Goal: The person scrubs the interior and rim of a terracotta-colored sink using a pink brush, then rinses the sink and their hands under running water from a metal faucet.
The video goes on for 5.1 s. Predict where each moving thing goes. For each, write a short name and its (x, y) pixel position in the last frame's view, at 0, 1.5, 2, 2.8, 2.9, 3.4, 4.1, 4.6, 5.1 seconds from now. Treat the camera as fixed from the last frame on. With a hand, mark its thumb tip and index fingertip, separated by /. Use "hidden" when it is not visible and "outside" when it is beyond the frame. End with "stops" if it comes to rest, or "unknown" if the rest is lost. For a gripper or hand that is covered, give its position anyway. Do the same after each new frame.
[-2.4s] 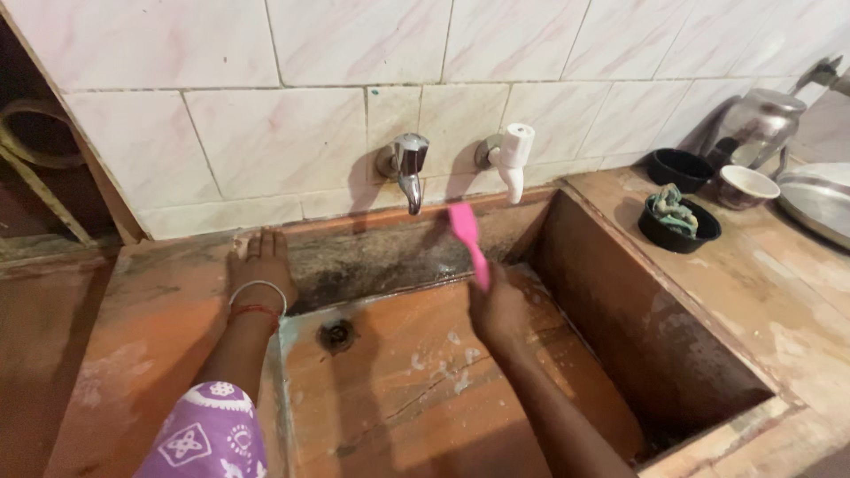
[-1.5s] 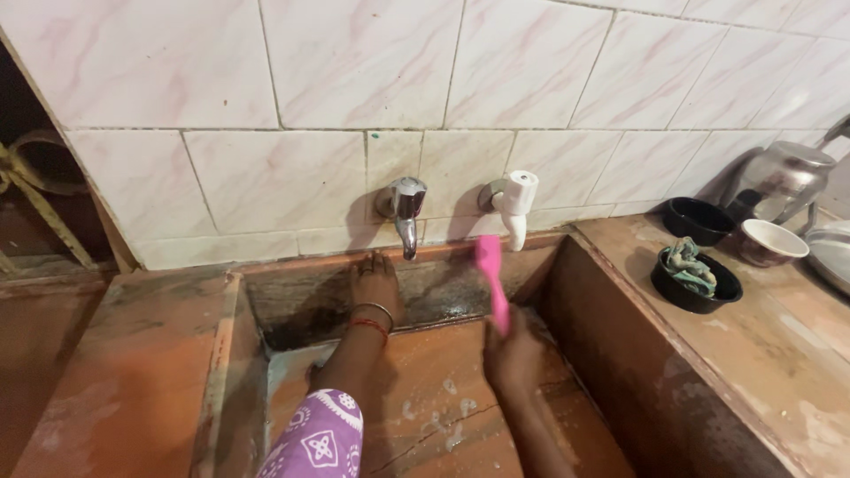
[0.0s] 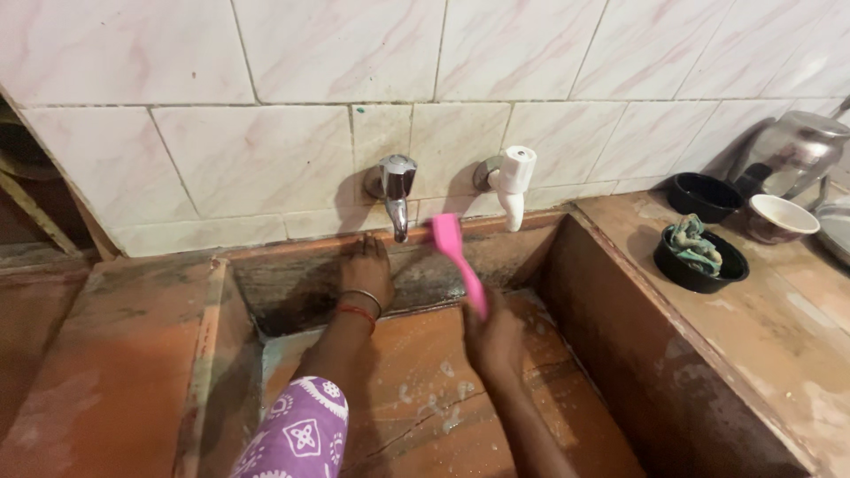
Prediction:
pink scrub brush: (464, 267) (534, 262) (525, 255) (565, 255) (532, 255) (539, 254) (535, 251) (526, 255) (543, 253)
left hand: (385, 276)/(374, 238) (404, 319)/(376, 281) (429, 278)/(414, 240) (490, 302)/(467, 228) (491, 302)/(470, 227) (492, 303)/(470, 228) (490, 301)/(471, 225) (490, 295)/(471, 230) (484, 279)/(472, 236)
right hand: (466, 305)/(483, 285) (533, 294)/(548, 279) (523, 292)/(539, 272) (552, 282)/(567, 269) (531, 288)/(545, 270) (539, 284)/(550, 267) (545, 284)/(558, 267) (536, 286)/(548, 264) (550, 285)/(564, 266)

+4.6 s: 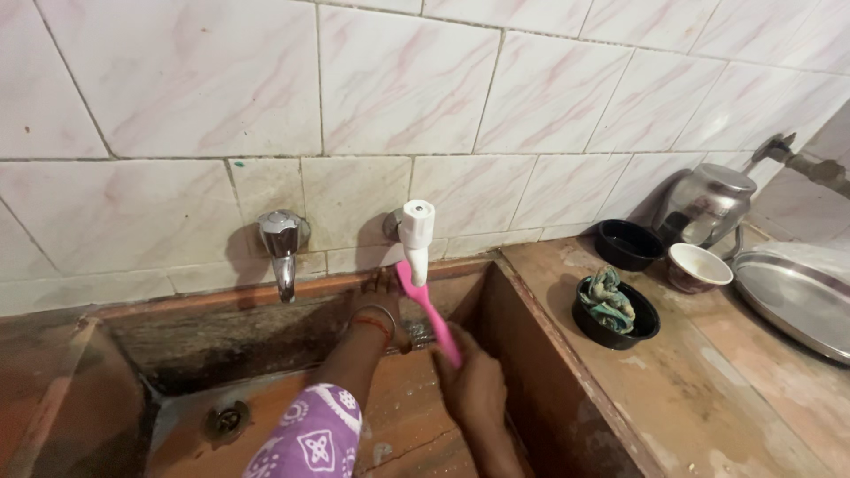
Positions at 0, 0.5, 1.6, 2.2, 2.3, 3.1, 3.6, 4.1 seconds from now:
pink scrub brush: (432, 313) (453, 310) (483, 300) (504, 301) (508, 298) (502, 298) (489, 302) (474, 299)
left hand: (405, 350)/(391, 278) (402, 331)/(395, 283) (454, 320)/(453, 271) stops
right hand: (438, 349)/(456, 323) (455, 346)/(475, 323) (493, 337)/(510, 317) (501, 332)/(520, 317) (503, 330)/(522, 316) (491, 329)/(512, 315) (485, 329)/(503, 313) (471, 332)/(490, 314)

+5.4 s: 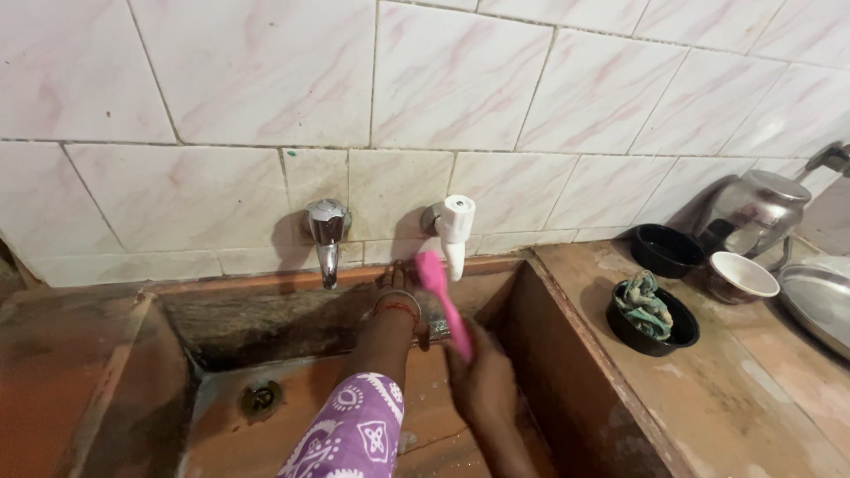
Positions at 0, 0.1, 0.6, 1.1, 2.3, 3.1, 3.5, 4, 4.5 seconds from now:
pink scrub brush: (448, 307) (452, 304) (464, 300) (459, 300) (384, 326) (454, 309) (403, 314) (411, 315) (317, 331)
left hand: (425, 351)/(411, 269) (423, 350)/(408, 268) (425, 345)/(404, 264) (422, 348)/(405, 265) (362, 362)/(346, 280) (362, 361)/(346, 277) (353, 319)/(346, 270) (302, 310)/(294, 271) (316, 306)/(301, 267)
right hand: (452, 346)/(470, 320) (460, 341)/(480, 317) (472, 336)/(491, 312) (466, 337)/(484, 312) (397, 368)/(415, 333) (453, 344)/(471, 318) (412, 358)/(428, 325) (417, 351)/(437, 321) (314, 375)/(337, 341)

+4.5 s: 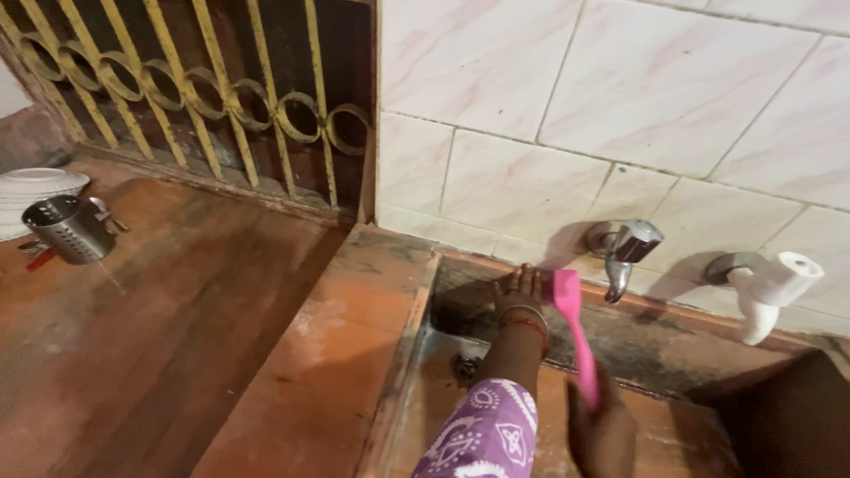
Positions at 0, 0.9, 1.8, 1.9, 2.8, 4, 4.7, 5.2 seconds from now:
pink scrub brush: (579, 337) (571, 331) (615, 333) (643, 341) (577, 327) (484, 303) (510, 308) (475, 305)
left hand: (541, 310)/(536, 270) (542, 312)/(540, 270) (537, 318)/(537, 271) (536, 316)/(537, 270) (471, 323)/(459, 252) (467, 309)/(456, 250) (442, 332)/(428, 267) (429, 307)/(430, 266)
right hand: (572, 377)/(594, 354) (571, 373)/(596, 351) (611, 375)/(633, 357) (626, 376)/(653, 360) (561, 365)/(587, 349) (478, 344)/(499, 326) (500, 341)/(522, 323) (479, 353)/(489, 313)

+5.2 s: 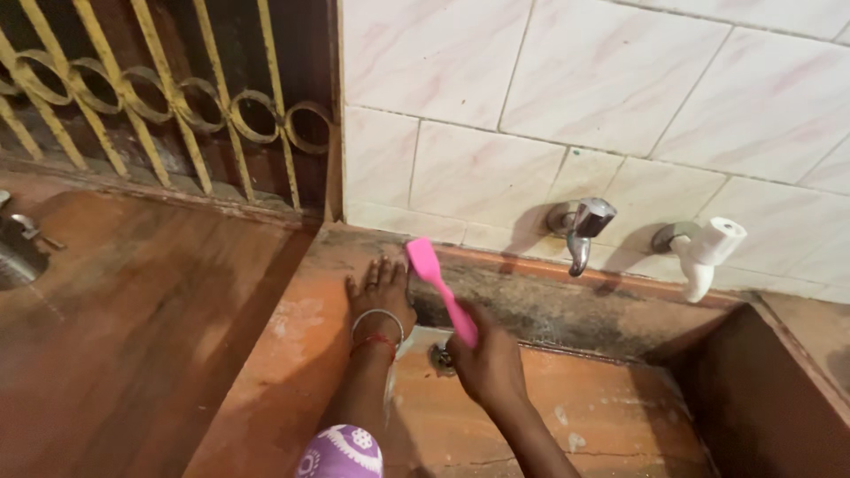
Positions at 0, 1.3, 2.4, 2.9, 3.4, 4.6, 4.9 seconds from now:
pink scrub brush: (446, 295) (417, 279) (433, 276) (443, 319) (437, 324) (443, 315) (438, 375)
right hand: (454, 339)/(460, 301) (422, 319)/(423, 279) (438, 309)/(448, 279) (445, 351)/(444, 344) (442, 368)/(450, 352) (450, 366)/(445, 365) (437, 396)/(437, 405)

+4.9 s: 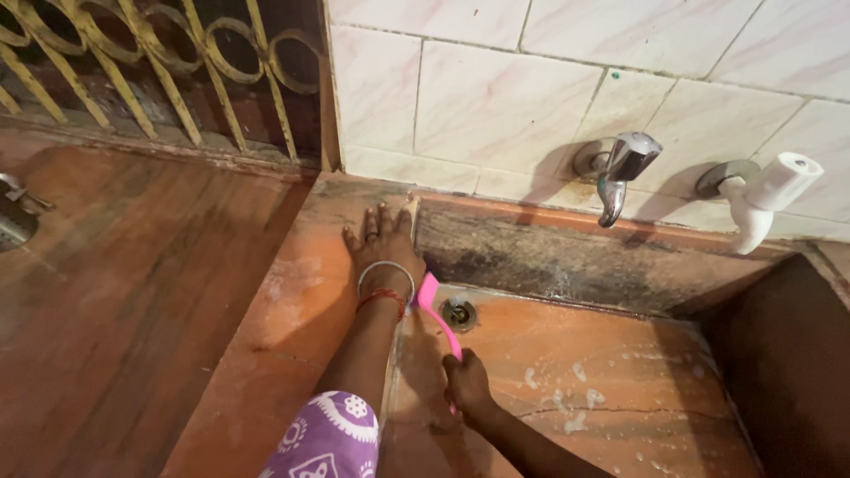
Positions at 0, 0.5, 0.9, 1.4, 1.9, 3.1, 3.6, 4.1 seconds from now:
pink scrub brush: (448, 332) (447, 334) (446, 323) (468, 331) (463, 364) (469, 332) (450, 326) (459, 304)
left hand: (417, 256)/(402, 210) (411, 255)/(403, 210) (423, 256)/(403, 213) (410, 237)/(405, 213) (403, 239)/(402, 218) (434, 332)/(404, 239) (433, 324)/(407, 239) (430, 324)/(407, 240)
right hand: (447, 354)/(447, 362) (449, 352)/(449, 358) (445, 347)/(445, 352) (472, 361)/(474, 369) (469, 384)/(468, 391) (478, 363)/(472, 367) (454, 335)/(456, 333) (468, 325)/(469, 330)

